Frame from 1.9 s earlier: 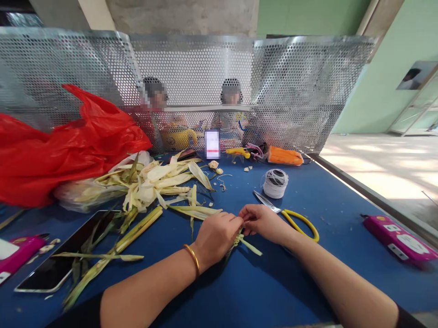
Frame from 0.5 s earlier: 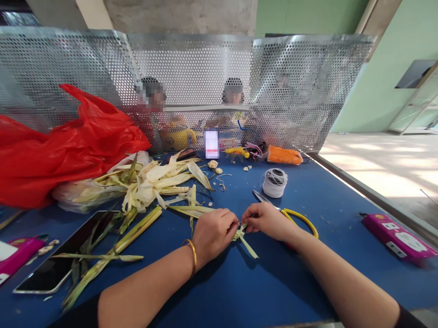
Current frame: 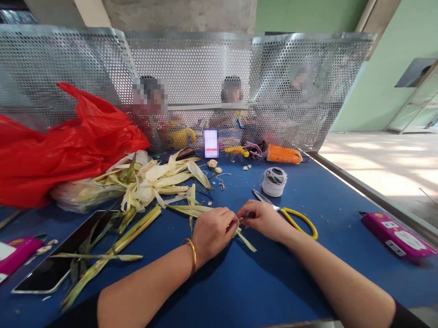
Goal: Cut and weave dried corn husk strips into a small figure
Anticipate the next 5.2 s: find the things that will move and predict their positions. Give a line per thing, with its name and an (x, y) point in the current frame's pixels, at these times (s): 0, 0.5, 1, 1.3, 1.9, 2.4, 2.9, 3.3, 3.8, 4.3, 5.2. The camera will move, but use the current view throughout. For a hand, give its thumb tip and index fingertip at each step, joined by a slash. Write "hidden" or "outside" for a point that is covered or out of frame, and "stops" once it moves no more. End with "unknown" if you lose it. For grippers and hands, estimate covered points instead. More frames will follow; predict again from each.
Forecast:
left hand: (236, 221)/(234, 226) (236, 220)/(234, 225) (234, 219)/(234, 223) (231, 218)/(230, 224) (228, 212)/(229, 218) (236, 215)/(236, 220) (235, 213)/(233, 220) (232, 212)/(230, 218) (230, 211)/(230, 217) (241, 215)/(237, 220) (242, 210)/(238, 216)
right hand: (243, 222)/(237, 222) (243, 221)/(237, 220) (245, 220)/(240, 223) (255, 225)/(248, 229) (254, 222)/(251, 226) (252, 216)/(248, 220) (252, 220)/(247, 224) (250, 218)/(245, 222) (244, 213)/(241, 214) (239, 210)/(236, 211) (243, 209)/(242, 214)

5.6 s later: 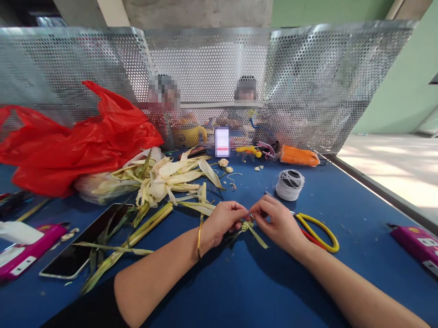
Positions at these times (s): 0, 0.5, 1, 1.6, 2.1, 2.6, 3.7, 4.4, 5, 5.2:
left hand: (250, 213)/(248, 215) (253, 216)/(245, 213) (253, 218)/(246, 215) (252, 218)/(247, 216) (248, 219)/(251, 219) (245, 216)/(248, 218) (248, 215)/(245, 219) (237, 212)/(237, 218) (246, 203)/(242, 212) (245, 205)/(240, 213)
right hand: (256, 214)/(252, 219) (254, 214)/(249, 207) (250, 222)/(246, 212) (252, 221)/(248, 210) (254, 219)/(249, 211) (253, 218)/(247, 213) (258, 219)/(252, 221) (256, 225)/(254, 227) (250, 215)/(254, 221) (249, 218)/(255, 224)

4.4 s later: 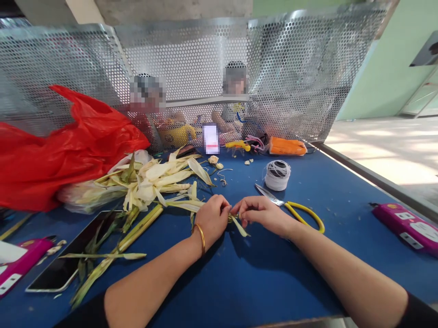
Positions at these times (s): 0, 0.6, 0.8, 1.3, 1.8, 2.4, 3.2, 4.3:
small woven corn husk figure: (232, 218) (232, 216) (231, 217) (233, 219) (233, 207) (236, 209) (222, 205) (214, 172)
scissors with red and yellow handles: (287, 205) (287, 205) (287, 205) (287, 205) (287, 205) (287, 205) (278, 209) (254, 186)
left hand: (227, 206)/(228, 212) (233, 197)/(231, 206) (232, 199)/(229, 207) (233, 201)/(232, 207) (223, 191)/(218, 185) (240, 209)/(242, 210) (228, 201)/(222, 207) (218, 168)/(213, 175)
right hand: (244, 218)/(243, 219) (236, 208)/(242, 213) (236, 211)/(243, 216) (234, 210)/(241, 215) (239, 202)/(241, 206) (244, 197)/(245, 201) (282, 216)/(282, 216) (243, 192)/(244, 185)

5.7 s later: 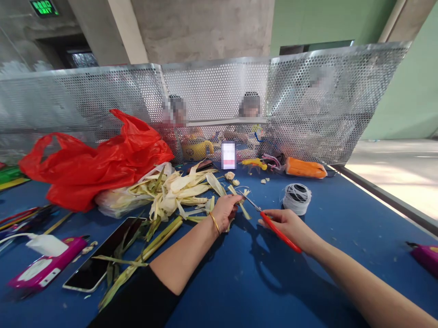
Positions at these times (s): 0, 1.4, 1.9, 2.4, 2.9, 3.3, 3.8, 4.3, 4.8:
small woven corn husk figure: (239, 200) (252, 198) (243, 193) (244, 193) (249, 194) (265, 201) (268, 207) stops
scissors with red and yellow handles: (268, 220) (279, 204) (276, 212) (274, 214) (280, 205) (287, 202) stops
left hand: (247, 197)/(240, 200) (256, 193)/(256, 193) (248, 192)/(245, 191) (248, 193)/(246, 192) (252, 192)/(251, 189) (266, 203)/(260, 199) (272, 211)/(265, 206) (271, 210)/(263, 207) (269, 207)/(262, 207)
right hand: (258, 223)/(259, 227) (268, 211)/(270, 198) (267, 219)/(265, 204) (267, 220)/(264, 216) (268, 211)/(267, 202) (272, 209)/(274, 194) (273, 211)/(276, 197) (271, 212)/(274, 197) (271, 208)/(274, 196)

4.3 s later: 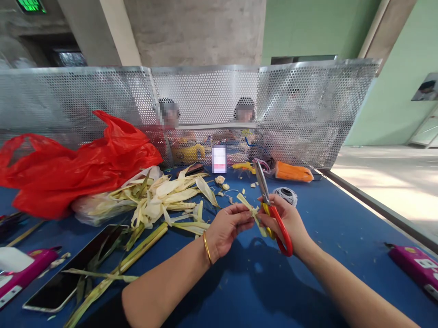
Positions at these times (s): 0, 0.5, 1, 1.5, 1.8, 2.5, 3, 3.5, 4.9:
small woven corn husk figure: (253, 212) (253, 211) (243, 204) (242, 207) (243, 207) (245, 200) (246, 205) (220, 185) (229, 190)
scissors with red and yellow handles: (272, 208) (271, 207) (276, 215) (273, 218) (273, 218) (275, 201) (276, 203) (269, 218) (267, 217)
left hand: (256, 214)/(249, 211) (254, 212)/(248, 211) (244, 203)/(241, 202) (244, 205)/(242, 205) (244, 205)/(242, 205) (241, 202)/(240, 198) (249, 207)/(249, 206) (221, 187)/(220, 185) (232, 192)/(229, 191)
right hand: (256, 216)/(260, 201) (256, 212)/(260, 200) (270, 232)/(270, 223) (266, 226)/(271, 231) (264, 225)/(268, 231) (263, 205)/(262, 201) (259, 208)/(261, 202) (260, 225)/(258, 222) (256, 226)/(264, 227)

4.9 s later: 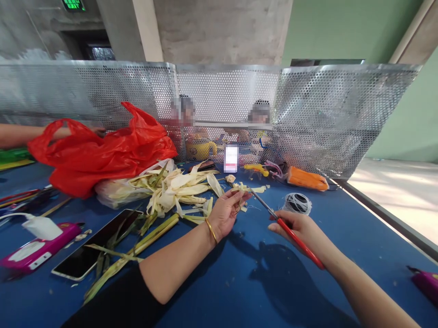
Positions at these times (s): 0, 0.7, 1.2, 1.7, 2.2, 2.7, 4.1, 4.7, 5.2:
small woven corn husk figure: (242, 190) (243, 188) (257, 197) (265, 212) (262, 213) (261, 215) (265, 214) (262, 218) (260, 217)
scissors with red and yellow handles: (280, 221) (272, 233) (276, 245) (278, 253) stops
left hand: (245, 192)/(243, 191) (247, 191)/(245, 188) (261, 200)/(256, 199) (271, 212)/(267, 217) (268, 208)/(261, 221) (271, 214)/(265, 225) (272, 215)/(268, 219) (265, 211)/(261, 222) (267, 216)/(262, 222)
right hand: (268, 228)/(275, 231) (269, 237)/(272, 228) (276, 231)/(286, 237) (263, 221)/(268, 236) (264, 223)/(269, 239) (264, 224)/(269, 243) (262, 222)/(263, 238) stops

